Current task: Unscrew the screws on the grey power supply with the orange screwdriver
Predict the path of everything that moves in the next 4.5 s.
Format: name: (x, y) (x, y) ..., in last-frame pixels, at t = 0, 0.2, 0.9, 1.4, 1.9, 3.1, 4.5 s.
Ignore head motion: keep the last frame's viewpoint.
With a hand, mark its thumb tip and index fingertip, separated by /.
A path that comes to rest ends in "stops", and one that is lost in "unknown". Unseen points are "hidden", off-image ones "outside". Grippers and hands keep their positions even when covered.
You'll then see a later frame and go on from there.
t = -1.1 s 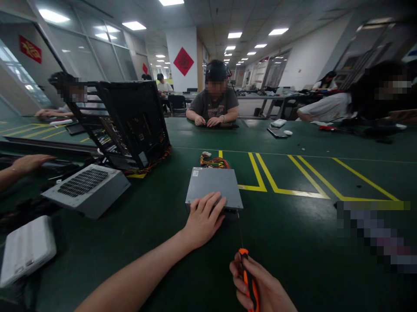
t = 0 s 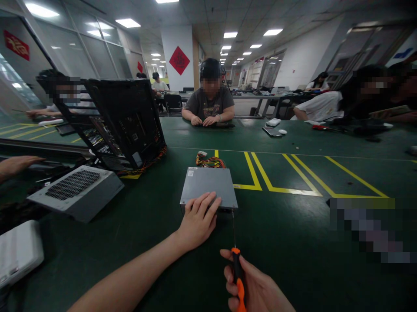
orange and black screwdriver: (238, 269) (242, 270) (243, 271) (241, 271) (237, 270) (240, 265) (245, 260)
right hand: (239, 256)/(225, 257) (238, 261)/(232, 264) (241, 259)/(235, 263) (240, 257)/(228, 260) (237, 255)/(225, 257) (239, 251)/(233, 256) (243, 247)/(231, 248)

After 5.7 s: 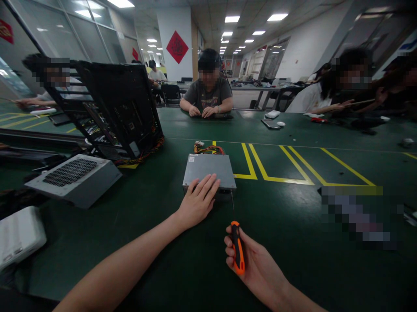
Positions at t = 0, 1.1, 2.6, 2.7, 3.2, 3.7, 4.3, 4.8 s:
right hand: (235, 227)/(228, 230) (237, 226)/(232, 232) (236, 226)/(224, 230) (236, 226)/(225, 230) (235, 229)/(227, 235) (232, 238)/(231, 237) (235, 231)/(224, 231) (235, 233)/(232, 237)

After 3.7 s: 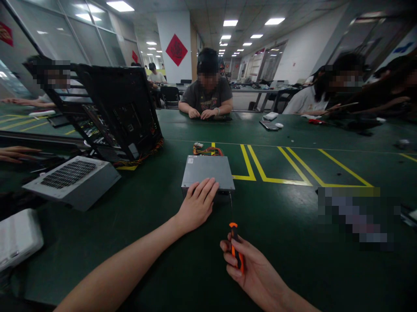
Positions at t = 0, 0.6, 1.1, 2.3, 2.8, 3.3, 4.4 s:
right hand: (231, 239)/(230, 238) (234, 233)/(222, 232) (233, 235)/(230, 238) (235, 231)/(222, 230) (232, 233)/(230, 237) (234, 230)/(224, 232) (233, 234)/(230, 236)

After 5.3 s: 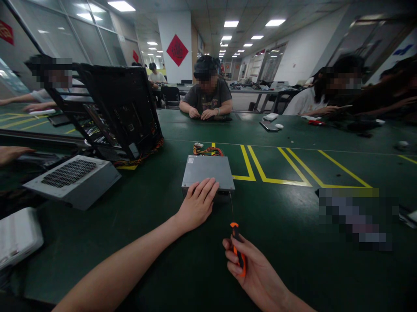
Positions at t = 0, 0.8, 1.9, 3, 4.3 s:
orange and black screwdriver: (237, 240) (247, 237) (248, 233) (247, 233) (244, 235)
right hand: (231, 239)/(233, 238) (246, 252)/(253, 232) (247, 254)/(250, 234) (246, 255)/(242, 236) (243, 257)/(239, 237)

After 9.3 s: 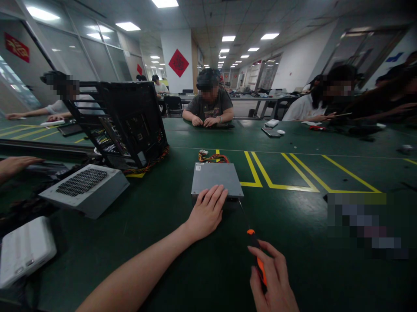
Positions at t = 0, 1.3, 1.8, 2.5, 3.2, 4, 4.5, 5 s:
orange and black screwdriver: (255, 244) (258, 243) (259, 242) (259, 241) (251, 248) (261, 243) stops
right hand: (255, 264)/(249, 248) (259, 266)/(252, 249) (262, 265)/(255, 248) (262, 266)/(254, 248) (255, 268)/(250, 249) (266, 270)/(264, 247) (266, 268)/(265, 246) (268, 268)/(267, 247)

